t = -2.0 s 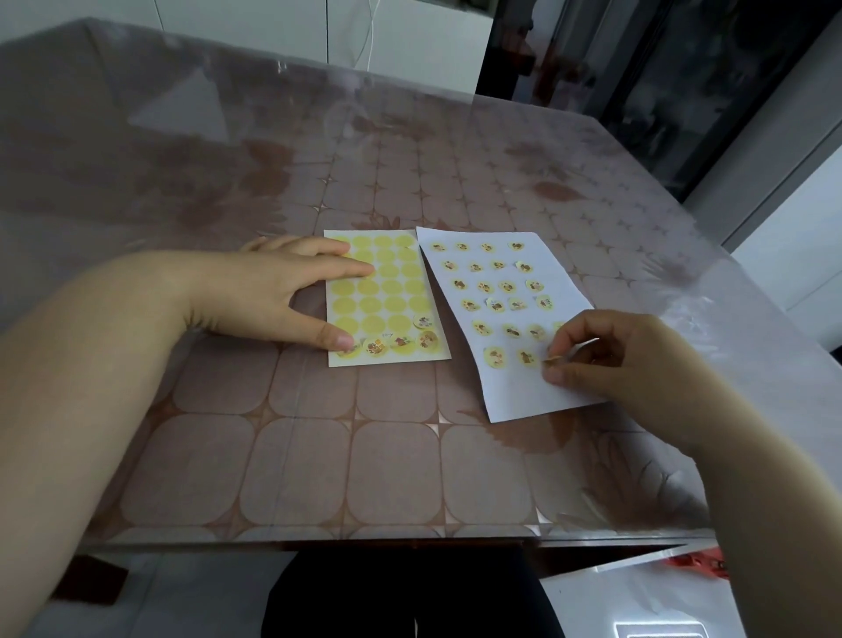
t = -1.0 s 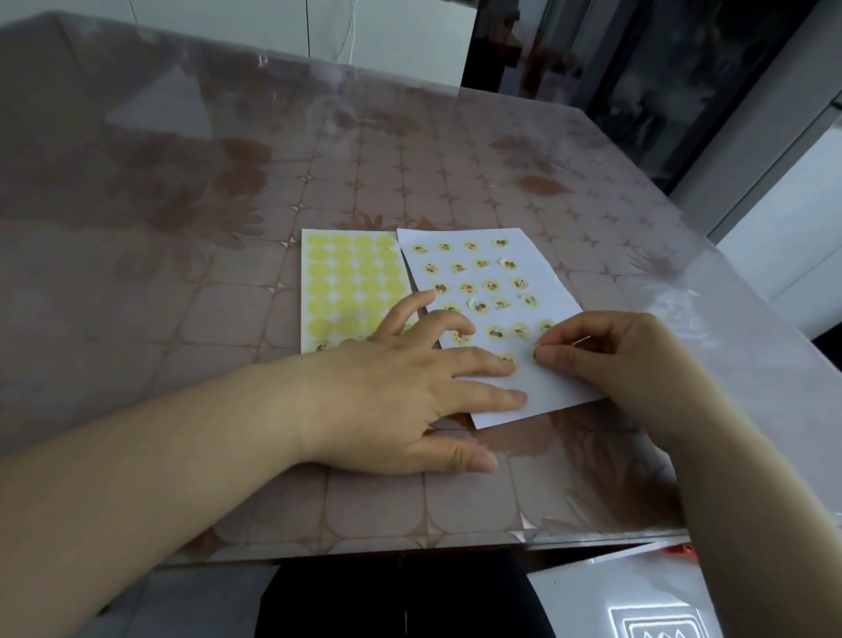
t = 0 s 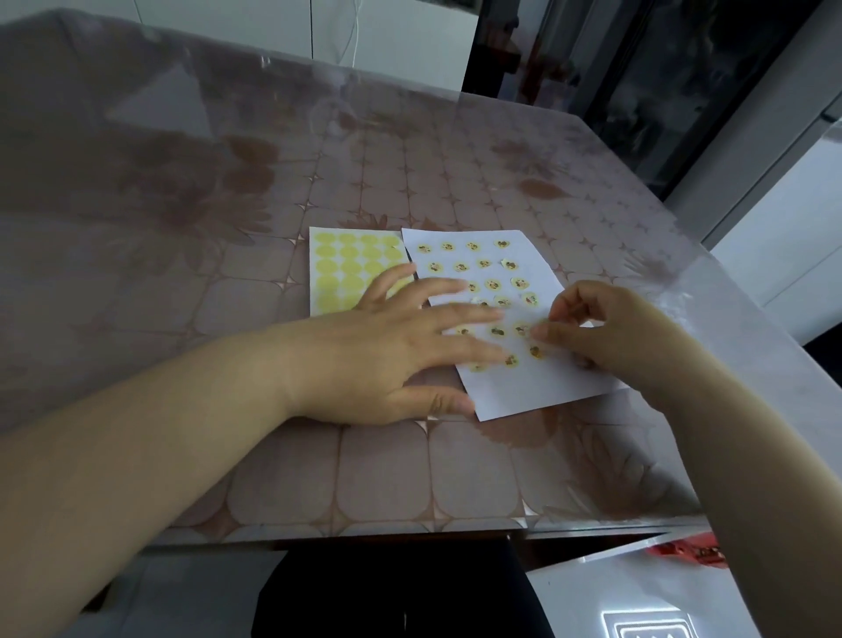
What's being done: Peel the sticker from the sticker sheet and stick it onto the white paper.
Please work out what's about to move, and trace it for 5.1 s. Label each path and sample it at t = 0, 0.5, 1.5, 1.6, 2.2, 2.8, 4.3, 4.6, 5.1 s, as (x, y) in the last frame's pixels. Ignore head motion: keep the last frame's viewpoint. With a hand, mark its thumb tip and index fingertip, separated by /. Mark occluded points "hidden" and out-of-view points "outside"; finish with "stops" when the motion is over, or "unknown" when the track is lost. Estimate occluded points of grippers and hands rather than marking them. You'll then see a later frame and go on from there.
round yellow cartoon sticker: (408, 319) (408, 319) (414, 304) (421, 298) (578, 348) (563, 349) hidden hidden hidden
round yellow cartoon sticker: (334, 345) (334, 345) (334, 345) (334, 345) (334, 345) (334, 345) (490, 375) (480, 387) (475, 383)
left hand: (477, 396)/(520, 343) (376, 301)/(407, 268) (399, 346)/(416, 286) (393, 342)/(416, 286) (397, 337)/(421, 283) (370, 299)/(395, 259) (341, 328)/(373, 285) (339, 326)/(373, 286) (345, 330)/(369, 285)
right hand: (524, 329)/(547, 324) (404, 317)/(396, 300) (422, 311)/(412, 294) (419, 308)/(416, 280) (563, 338)/(567, 345) (547, 339)/(577, 329) (487, 382)/(486, 370) (485, 398)/(475, 390) (390, 332)/(379, 324)

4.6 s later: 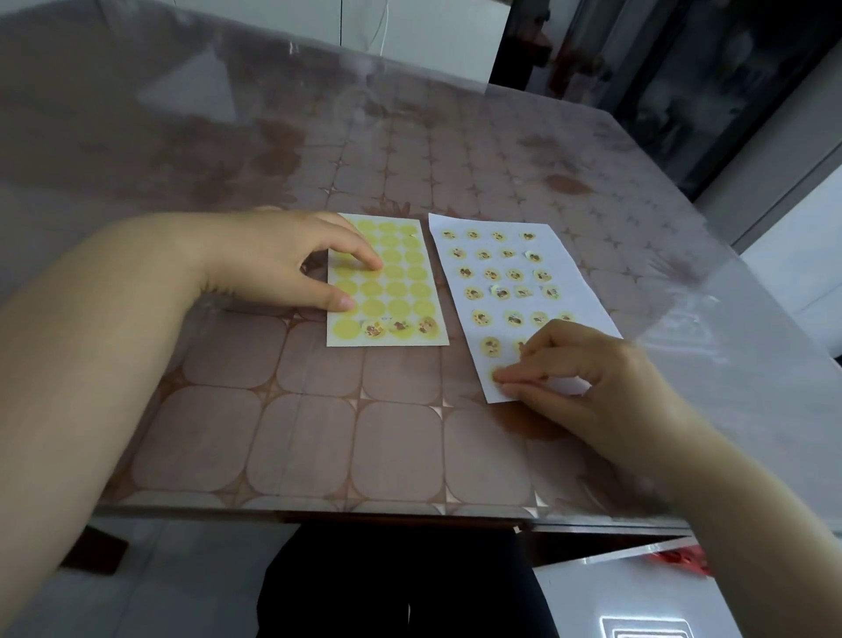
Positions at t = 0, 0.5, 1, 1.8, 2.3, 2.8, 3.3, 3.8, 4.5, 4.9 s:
white paper: (518, 304) (518, 304) (518, 304) (518, 304) (518, 304) (518, 304) (518, 304) (518, 304) (509, 280) (510, 285)
round yellow cartoon sticker: (374, 329) (374, 329) (389, 312) (533, 375) stops
round yellow cartoon sticker: (401, 325) (401, 325) (401, 325) (401, 325) (401, 325) (397, 318) (496, 287) (560, 372) (508, 337) (521, 346)
left hand: (360, 309)/(394, 271) (366, 313)/(391, 271) (366, 325)/(391, 270) (372, 317)/(411, 243) (378, 318)/(415, 253) (377, 326)/(416, 275) (383, 328)/(419, 284) (396, 329)/(435, 300) stops
right hand: (502, 388)/(492, 380) (411, 317)/(400, 309) (382, 308)/(385, 314) (521, 372)/(549, 335) (450, 306)/(465, 314) (390, 309)/(386, 314) (497, 286)/(493, 289) (557, 378)/(553, 376) (495, 328)/(501, 335) (511, 329)/(487, 289)

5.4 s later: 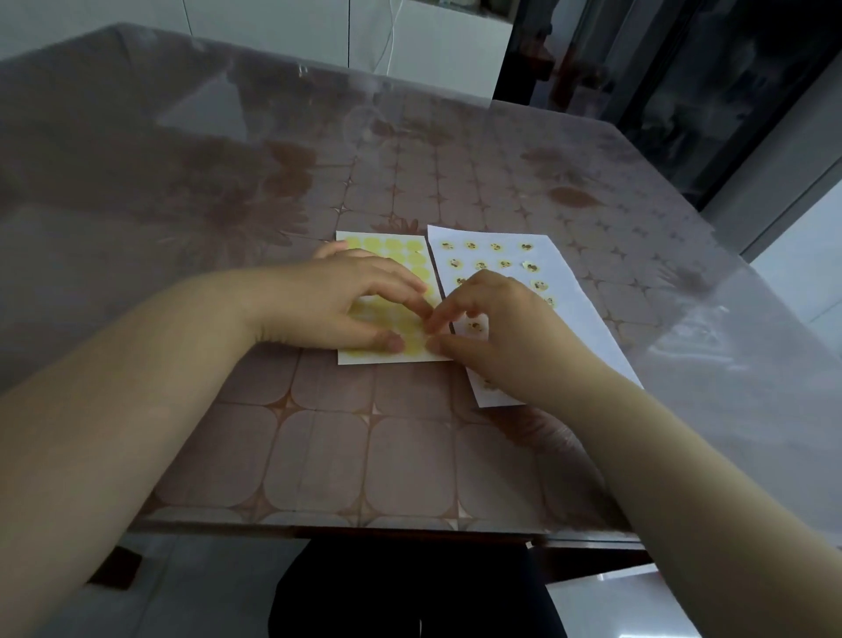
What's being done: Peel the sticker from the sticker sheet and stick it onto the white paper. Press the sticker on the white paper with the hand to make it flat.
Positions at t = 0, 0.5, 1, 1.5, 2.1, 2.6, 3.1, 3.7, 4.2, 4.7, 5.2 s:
yellow sticker sheet: (391, 295) (391, 295) (391, 295) (391, 295) (391, 295) (380, 284) (355, 280) stops
round yellow cartoon sticker: (558, 373) (585, 387) stops
round yellow cartoon sticker: (433, 338) (536, 274) (599, 378) (594, 377) (600, 382) (626, 384) stops
left hand: (410, 349)/(443, 329) (407, 349)/(448, 330) (458, 357)/(497, 330) (458, 366)/(491, 360) (452, 349)/(486, 321) (410, 295)/(411, 254) (425, 226)/(443, 227) (452, 266)/(439, 246) (452, 263)/(467, 244) stops
right hand: (422, 336)/(419, 331) (528, 282)/(530, 288) (584, 364)/(591, 370) (573, 367)/(599, 352) (591, 365)/(612, 366) (534, 254)/(513, 238) (515, 249)/(486, 234) (460, 238)/(437, 228) (462, 249)/(490, 182) (490, 250)/(525, 193) (518, 253)/(559, 205)

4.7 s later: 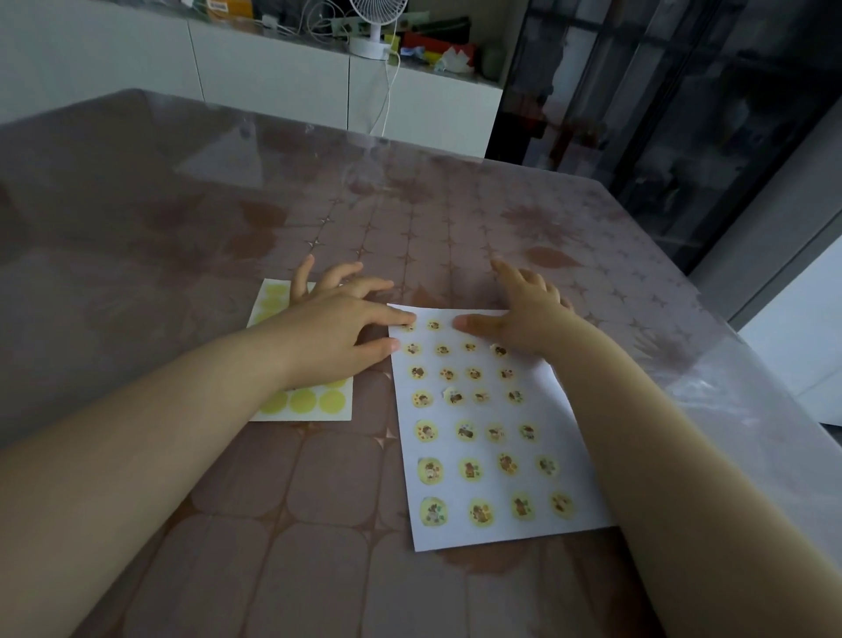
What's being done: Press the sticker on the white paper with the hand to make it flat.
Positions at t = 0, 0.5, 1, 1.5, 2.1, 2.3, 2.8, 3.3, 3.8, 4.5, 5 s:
left hand: (401, 335)/(421, 315) (400, 335)/(419, 310) (401, 335)/(421, 310) (407, 345)/(419, 311) (406, 344)/(421, 309) (406, 344)/(420, 307) (405, 344)/(419, 307) (408, 344)/(419, 309) (407, 342)/(418, 308) (405, 342)/(415, 304) (404, 334)/(421, 298)
right hand: (453, 315)/(493, 255) (482, 318)/(530, 268) (423, 317)/(468, 261) (438, 327)/(482, 258) (459, 344)/(503, 268) (484, 314)/(529, 262) (484, 334)/(523, 264) (402, 364)/(443, 274) (437, 371)/(467, 272) (476, 357)/(504, 270) (489, 369)/(511, 280)

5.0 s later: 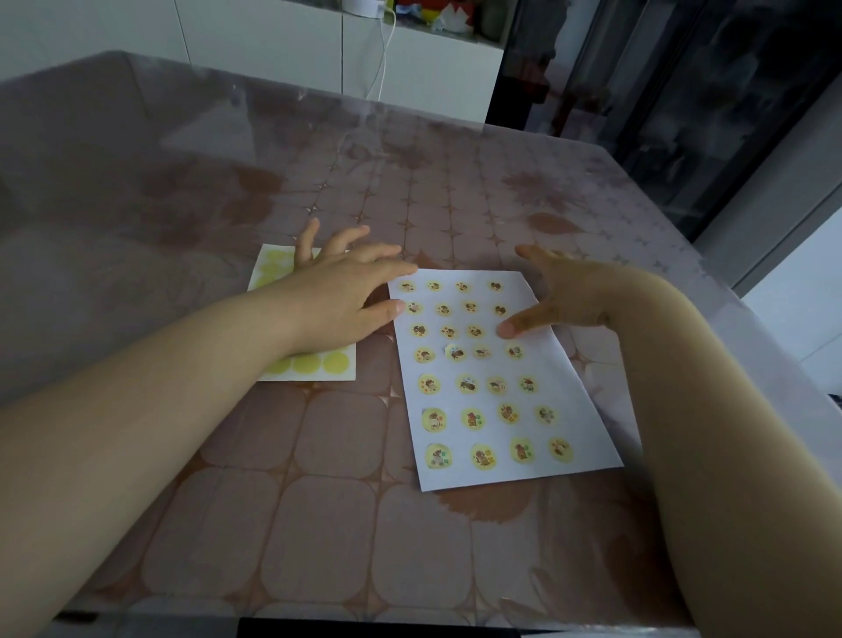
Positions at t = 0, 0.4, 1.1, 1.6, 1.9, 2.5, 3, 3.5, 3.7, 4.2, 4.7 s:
white paper: (484, 366) (484, 364) (484, 364) (484, 364) (479, 360) (479, 361) (476, 345) stops
left hand: (406, 297)/(423, 261) (407, 319)/(433, 281) (416, 338)/(430, 278) (416, 343)/(429, 279) (413, 338)/(427, 279) (413, 338)/(428, 285) (416, 319)/(430, 279) (420, 327)/(429, 286) stops
right hand: (491, 332)/(513, 245) (422, 326)/(446, 227) (425, 352)/(448, 250) (440, 352)/(455, 248) (460, 352)/(475, 247) (491, 345)/(509, 247) (468, 284)/(493, 207) (410, 334)/(432, 248) (438, 367)/(444, 254) (474, 351)/(488, 239) (498, 370)/(496, 272)

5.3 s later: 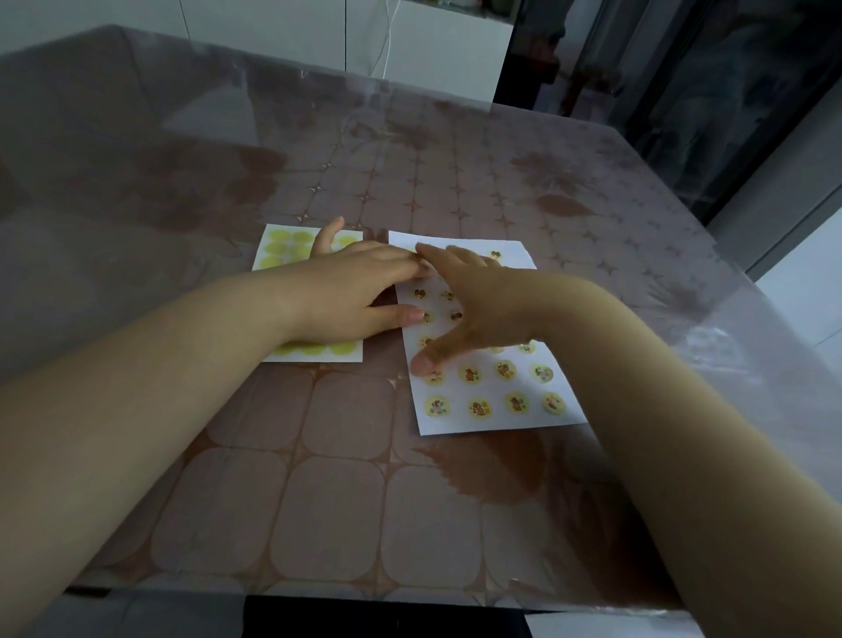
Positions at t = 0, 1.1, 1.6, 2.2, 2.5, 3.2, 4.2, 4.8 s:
white paper: (484, 326) (484, 326) (484, 326) (484, 326) (484, 326) (484, 326) (459, 309) (462, 312)
left hand: (425, 307)/(438, 271) (423, 308)/(437, 267) (424, 309)/(439, 266) (425, 307)/(438, 266) (423, 309)/(437, 266) (423, 310)/(440, 267) (399, 286)/(414, 249) (400, 285)/(418, 248)
right hand: (406, 370)/(412, 238) (516, 381)/(482, 249) (458, 399)/(416, 249) (421, 404)/(409, 242) (476, 408)/(433, 247) (510, 402)/(459, 252) (513, 388)/(475, 252) (492, 358)/(479, 248)

